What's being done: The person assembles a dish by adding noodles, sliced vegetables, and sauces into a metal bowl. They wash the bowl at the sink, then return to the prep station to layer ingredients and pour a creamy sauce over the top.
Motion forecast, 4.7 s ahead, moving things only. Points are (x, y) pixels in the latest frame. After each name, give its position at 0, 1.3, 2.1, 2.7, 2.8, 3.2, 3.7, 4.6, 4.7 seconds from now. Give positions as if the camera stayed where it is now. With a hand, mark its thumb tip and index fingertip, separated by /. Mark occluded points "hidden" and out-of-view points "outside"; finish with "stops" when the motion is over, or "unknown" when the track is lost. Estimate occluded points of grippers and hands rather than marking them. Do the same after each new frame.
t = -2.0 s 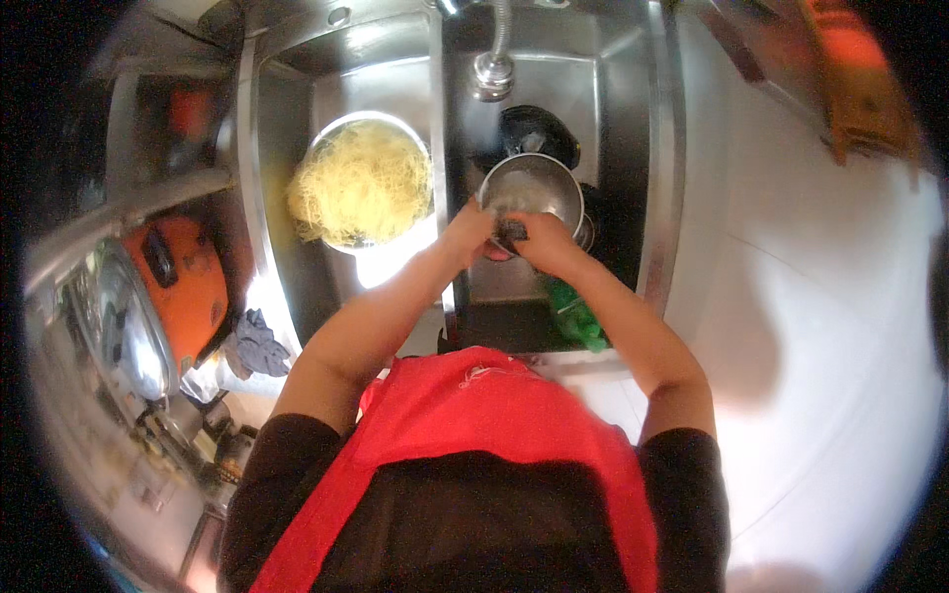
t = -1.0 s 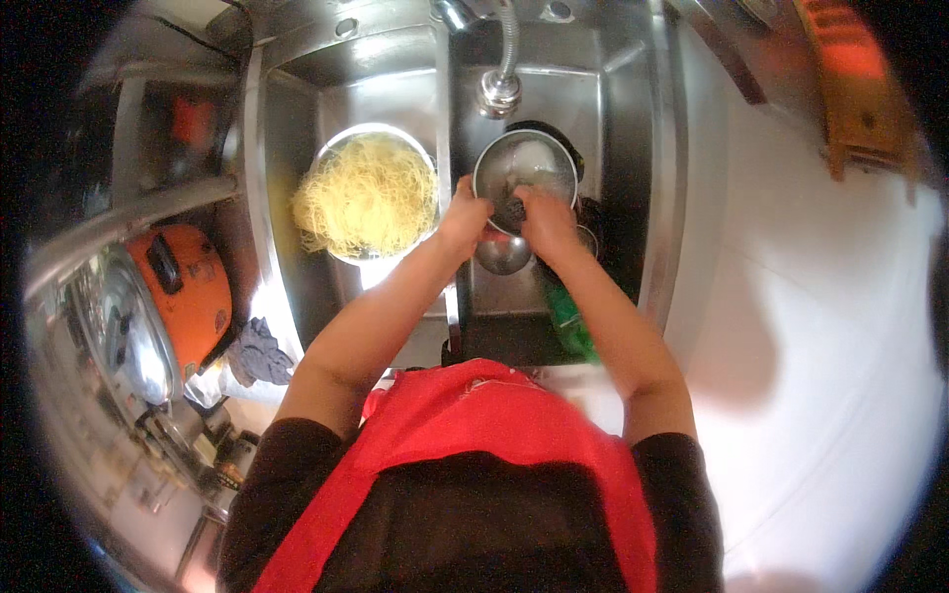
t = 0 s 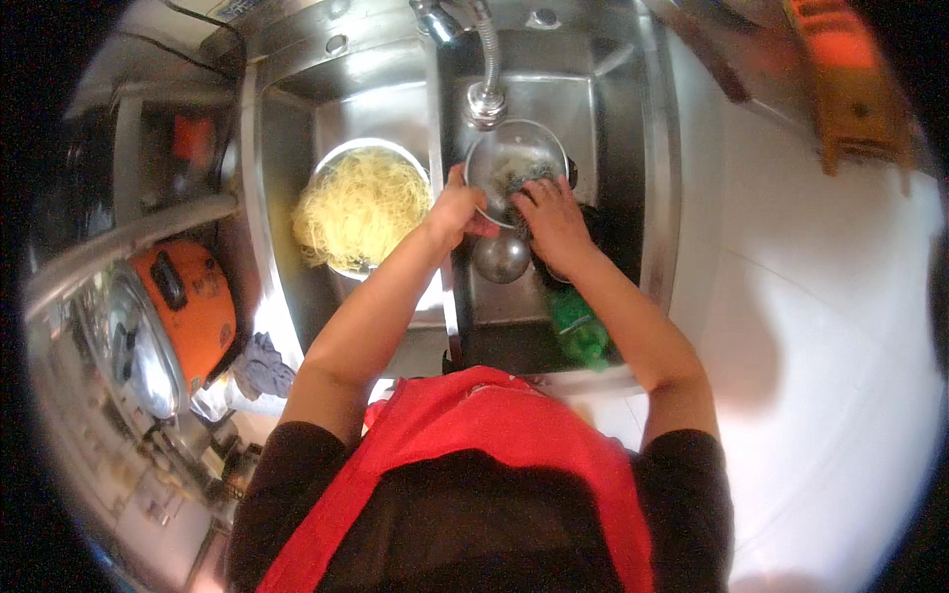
large steel bowl: (516, 172) (532, 208) (535, 169) (523, 182) (510, 195) (504, 171) (516, 201) (499, 152) (493, 153)
steel wool scrubber: (525, 184) (552, 162) (542, 233) (548, 154) (529, 152) (544, 157) (564, 182) hidden hidden
left hand: (482, 196)/(474, 170) (520, 210)/(530, 203) (534, 218)/(537, 209) (518, 199)/(525, 191) (514, 193)/(521, 183) (496, 175)/(505, 168) (483, 186)/(492, 181) (470, 146)/(483, 141) (468, 146)/(482, 142)
right hand: (529, 224)/(517, 195) (554, 147)/(539, 142) (551, 199)/(533, 189) (549, 170)/(549, 146) (518, 196)/(515, 163) (526, 192)/(537, 159) (564, 212)/(568, 188) unknown

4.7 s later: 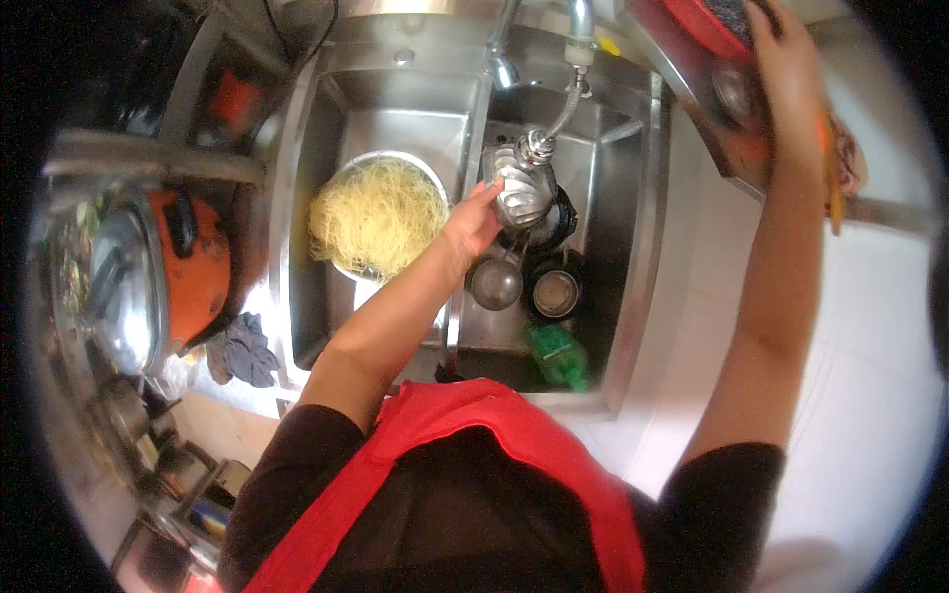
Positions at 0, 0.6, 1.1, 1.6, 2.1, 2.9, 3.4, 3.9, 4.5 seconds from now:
large steel bowl: (520, 188) (523, 221) (538, 230) (527, 253) (529, 242) (528, 237) (520, 265) (380, 252) (397, 262)
small steel bowl: (495, 282) (495, 282) (495, 282) (495, 282) (495, 282) (495, 282) (495, 282) (495, 282) (557, 252)
flexible faucet spout: (538, 144) (548, 168) (558, 172) stops
left hand: (503, 178)/(511, 177) (509, 215)/(514, 212) (522, 216)/(526, 213) (518, 257)/(524, 251) (496, 273)/(509, 252) (501, 257)/(481, 218) (461, 271)/(477, 222) (365, 291)/(346, 260) (380, 299)/(366, 270)
right hand: (768, 15)/outside (547, 147)/(543, 144) (555, 212)/(561, 194) (555, 210)/(535, 214) (553, 266)/(565, 237) (529, 263)/(530, 249) (517, 272)/(521, 265) (518, 290)/(519, 286) (573, 270)/(575, 259)

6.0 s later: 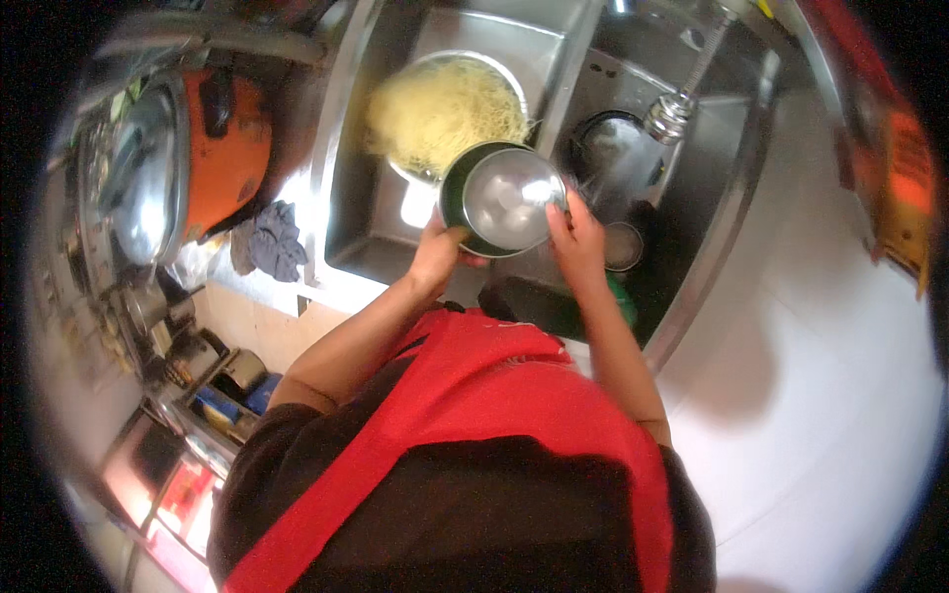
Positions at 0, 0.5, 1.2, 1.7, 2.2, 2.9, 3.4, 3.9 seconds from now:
large steel bowl: (492, 199) (462, 171) (370, 250) (270, 334) (225, 379) (161, 333) (112, 275) (99, 249)
small steel bowl: (513, 199) (456, 167) (347, 281) (235, 369) (154, 286) (124, 240) (124, 240) hidden
left hand: (468, 228)/(461, 198) (447, 205)/(445, 185) (369, 288)/(352, 260) (281, 362)/(279, 348) (234, 392)/(238, 384) (166, 344)/(170, 338) (115, 291)/(118, 283) (98, 263)/(102, 257)
right hand: (555, 208)/(557, 190) (633, 21)/(657, 33) (404, 228)/(398, 204) (257, 327)/(247, 313) (166, 262)/(158, 248) (127, 187)/(128, 179) (109, 212)/(109, 206) (95, 209)/(93, 206)

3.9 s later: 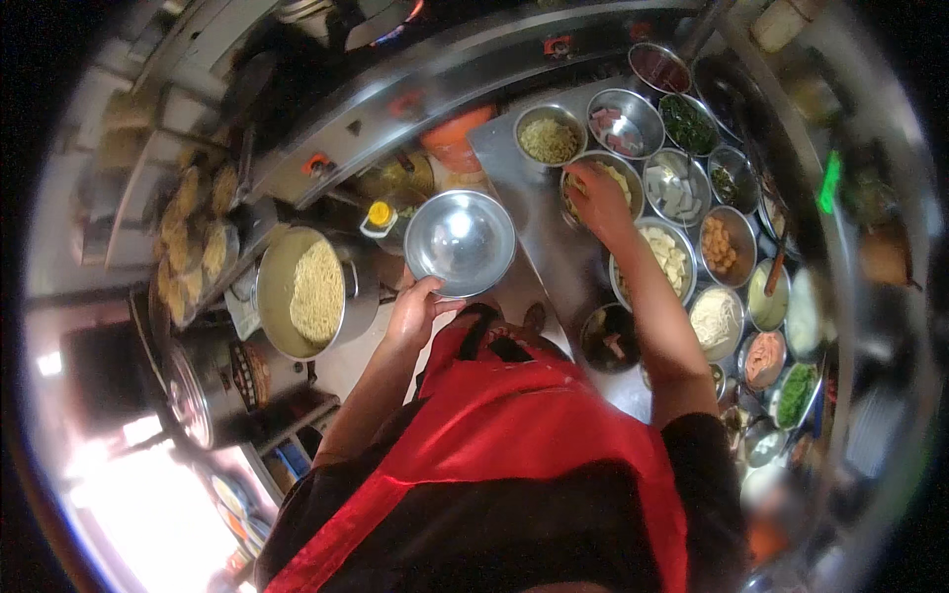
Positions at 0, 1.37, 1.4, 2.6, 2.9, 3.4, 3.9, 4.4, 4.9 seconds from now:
large steel bowl: (460, 243) (496, 166) (498, 166) (550, 168) (554, 159) (540, 144) (553, 144) (552, 145) (548, 126)
pinch of bean sprouts: hidden (575, 128) (575, 126) (542, 163) (538, 148) (524, 133) (536, 132) (535, 133) hidden
handful of pale yellow tofu strips: hidden hidden hidden (620, 159) (553, 161) (541, 146) (551, 145) (547, 148) (546, 130)
dark red cubes: hidden hidden hidden hidden hidden (596, 134) (605, 141) (559, 144) (558, 124)
left hand: (438, 281)/(431, 252) (456, 171)/(462, 153) (458, 171)/(464, 152) (509, 167)/(517, 142) (516, 163)/(522, 138) (502, 148)/(502, 129) (518, 146)/(518, 125) (516, 147)/(515, 127) (510, 140)/(510, 121)
right hand: (571, 189)/(568, 169) (570, 133)/(567, 116) (568, 131)/(565, 114) (621, 170)/(631, 152) (604, 151)/(607, 130) (598, 141)/(601, 128) (609, 138)/(610, 134) (617, 117)/(617, 104) (643, 141)/(639, 133)

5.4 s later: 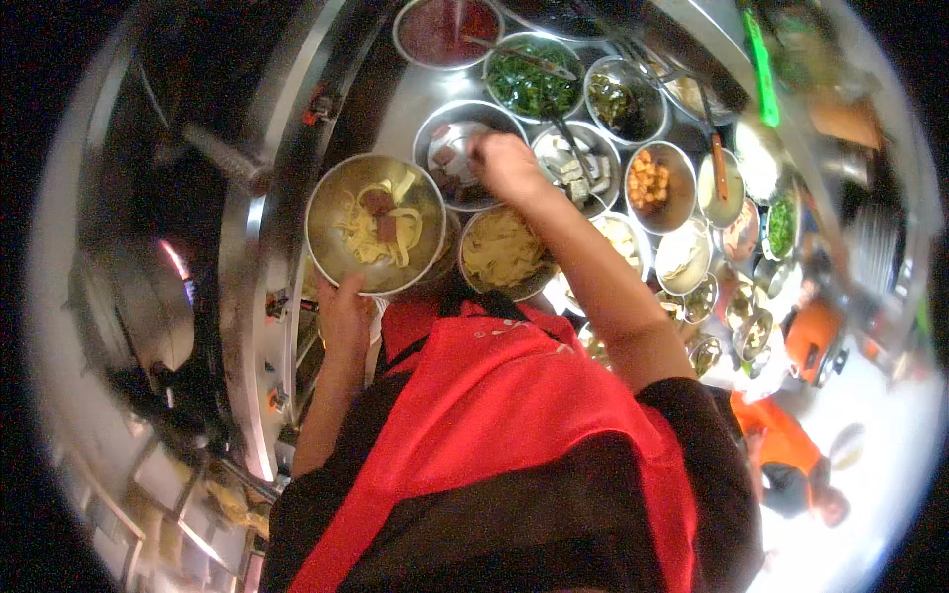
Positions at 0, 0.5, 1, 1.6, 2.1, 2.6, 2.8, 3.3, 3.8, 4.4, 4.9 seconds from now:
large steel bowl: (375, 224) (468, 215) (471, 204) (478, 214) (500, 217) (529, 223) (545, 230) (540, 263) (477, 237) (498, 228) (505, 230)
handful of pale yellow tofu strips: (380, 230) (468, 226) (473, 211) (478, 222) (499, 225) (528, 229) (522, 258) (508, 259) (495, 260) (508, 259) (513, 264)
dark red cubes: (381, 211) (477, 205) (481, 195) (486, 204) (508, 209) (537, 218) hidden hidden hidden hidden hidden
dark red slice: (474, 153) (435, 204) (443, 173) (452, 183) (476, 185) hidden hidden hidden hidden hidden hidden
handful of green kelp strips: (620, 101) (620, 101) (601, 106) (588, 87) (640, 87) (627, 168) (558, 273) (564, 258) (489, 233) (497, 219) (505, 224)
left hand: (358, 275)/(341, 245) (430, 261)/(414, 218) (434, 248)/(420, 203) (442, 253)/(429, 210) (459, 256)/(451, 206) (492, 253)/(492, 206) (504, 261)/(517, 224) (500, 296)/(508, 257) (443, 284)/(440, 247) (463, 266)/(448, 220) (472, 268)/(452, 214)
right hand: (476, 160)/(474, 153) (613, 118)/(615, 92) (602, 116)/(598, 104) (583, 107)/(575, 80) (634, 91)/(633, 71) (610, 195)/(616, 152) (570, 268)/(564, 237) (549, 324)/(544, 301) (613, 218)/(612, 196) (548, 148)/(543, 148) (578, 157)/(577, 131)

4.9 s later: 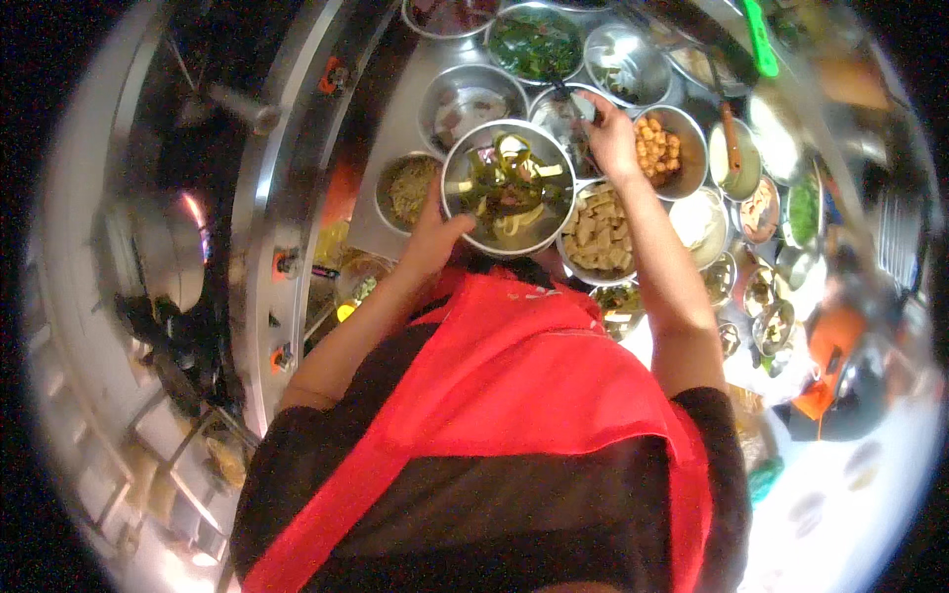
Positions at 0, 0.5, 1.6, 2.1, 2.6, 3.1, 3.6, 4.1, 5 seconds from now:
large steel bowl: (507, 187) (534, 195) (557, 192) (525, 201) (521, 213) (557, 232) (503, 221) (562, 268) (650, 330)
handful of pale yellow tofu strips: (515, 221) (545, 226) (563, 229) (541, 239) (538, 248) (561, 264) (514, 257) hidden hidden
handful of green kelp strips: (506, 178) (541, 181) (561, 180) (527, 195) (524, 208) (560, 220) (512, 209) (561, 262) (655, 324)
white translucent slices: (584, 110) (509, 201) (535, 193) (498, 212) (495, 225) (525, 236) (479, 232) (540, 270) (636, 329)
small pinch of green kelp: hidden hidden (642, 149) (553, 201) (548, 212) hidden hidden hidden hidden
pale tofu pieces: hidden hidden hidden hidden (601, 225) (600, 257) (536, 235) (558, 305) (659, 344)
pale tofu piece: hidden hidden hidden hidden hidden hidden (596, 209) (618, 310) (630, 347)
left hand: (471, 221)/(457, 171) (493, 223)/(485, 170) (516, 216)/(512, 163) (485, 237)/(482, 191) (482, 251)/(474, 205) (513, 259)/(515, 211) (462, 258)/(460, 214) (521, 295)/(533, 247) (627, 346)/(633, 315)
right hand: (586, 122)/(585, 96) (621, 120)/(618, 102) (645, 148)/(647, 129) (635, 239)/(635, 220) (594, 233)/(598, 219) (610, 251)/(622, 225) (593, 227)/(591, 203) (613, 317)/(627, 294) (729, 399)/(729, 392)

